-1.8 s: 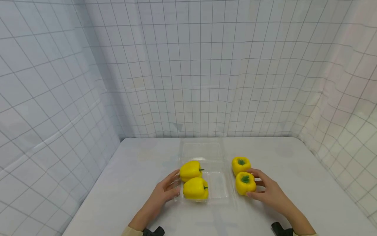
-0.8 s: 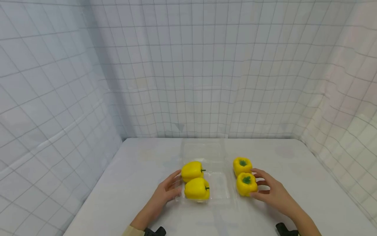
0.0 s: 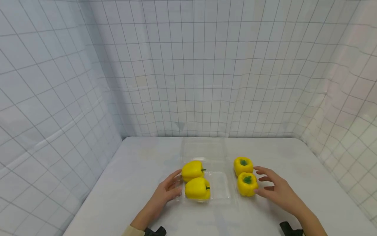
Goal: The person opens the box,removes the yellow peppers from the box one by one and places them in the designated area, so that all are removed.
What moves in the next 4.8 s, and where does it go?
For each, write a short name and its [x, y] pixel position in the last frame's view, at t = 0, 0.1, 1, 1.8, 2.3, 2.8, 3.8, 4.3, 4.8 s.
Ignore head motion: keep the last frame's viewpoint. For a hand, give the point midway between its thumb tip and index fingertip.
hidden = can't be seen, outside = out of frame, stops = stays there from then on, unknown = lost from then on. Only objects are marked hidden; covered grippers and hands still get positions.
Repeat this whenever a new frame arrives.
right hand: [247, 178] [247, 177] [238, 171] [227, 169] [217, 170] [205, 175] [195, 182] [192, 185] [191, 185]

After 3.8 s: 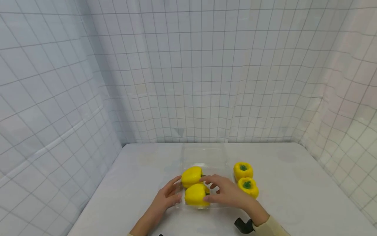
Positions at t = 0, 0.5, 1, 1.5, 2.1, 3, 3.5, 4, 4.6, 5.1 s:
yellow bell pepper: [197, 195] [197, 196] [197, 195] [197, 195] [198, 195] [204, 192] [209, 188] [211, 184] [212, 180] [215, 175]
right hand: [195, 189] [192, 192] [191, 192] [191, 192] [191, 192] [196, 188] [199, 185] [201, 182] [203, 178] [207, 173]

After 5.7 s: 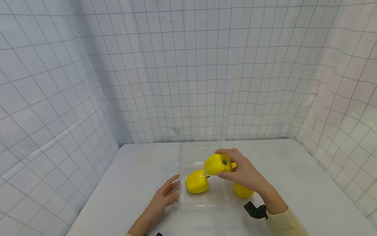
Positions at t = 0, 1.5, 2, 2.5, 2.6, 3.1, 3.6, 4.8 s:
yellow bell pepper: [218, 165] [239, 152] [246, 151] [251, 150] [253, 150] [258, 151] [261, 154] [260, 167]
right hand: [210, 163] [231, 150] [237, 148] [243, 148] [244, 148] [250, 148] [251, 151] [249, 164]

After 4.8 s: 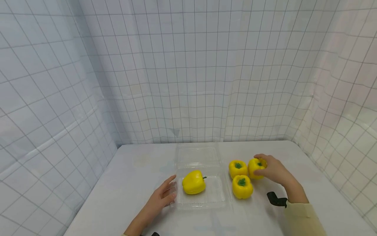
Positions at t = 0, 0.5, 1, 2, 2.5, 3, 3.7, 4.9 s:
right hand: [247, 165] [245, 165] [244, 165] [247, 160] [248, 156] [243, 155] [229, 159] [205, 172]

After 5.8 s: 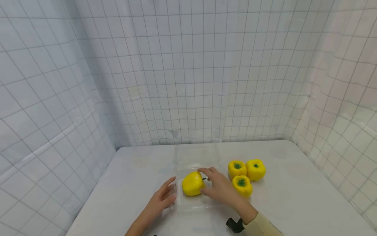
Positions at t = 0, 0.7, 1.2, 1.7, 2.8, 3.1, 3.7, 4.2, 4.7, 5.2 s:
yellow bell pepper: [193, 184] [193, 185] [193, 185] [193, 186] [195, 181] [198, 179] [199, 177] [205, 171] [215, 164] [230, 157]
right hand: [192, 179] [192, 181] [191, 182] [191, 184] [193, 179] [196, 178] [197, 176] [203, 170] [213, 164] [228, 157]

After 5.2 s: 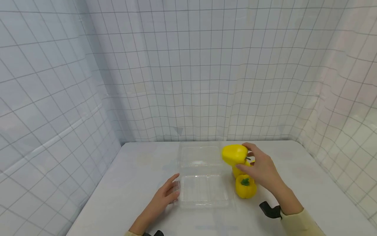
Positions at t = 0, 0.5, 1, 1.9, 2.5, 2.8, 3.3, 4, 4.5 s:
yellow bell pepper: [234, 155] [246, 153] [256, 156] [267, 162] [272, 169] [273, 174] [271, 179] [268, 184] [267, 184]
right hand: [233, 155] [244, 153] [253, 155] [262, 162] [265, 168] [265, 173] [262, 178] [259, 183] [258, 184]

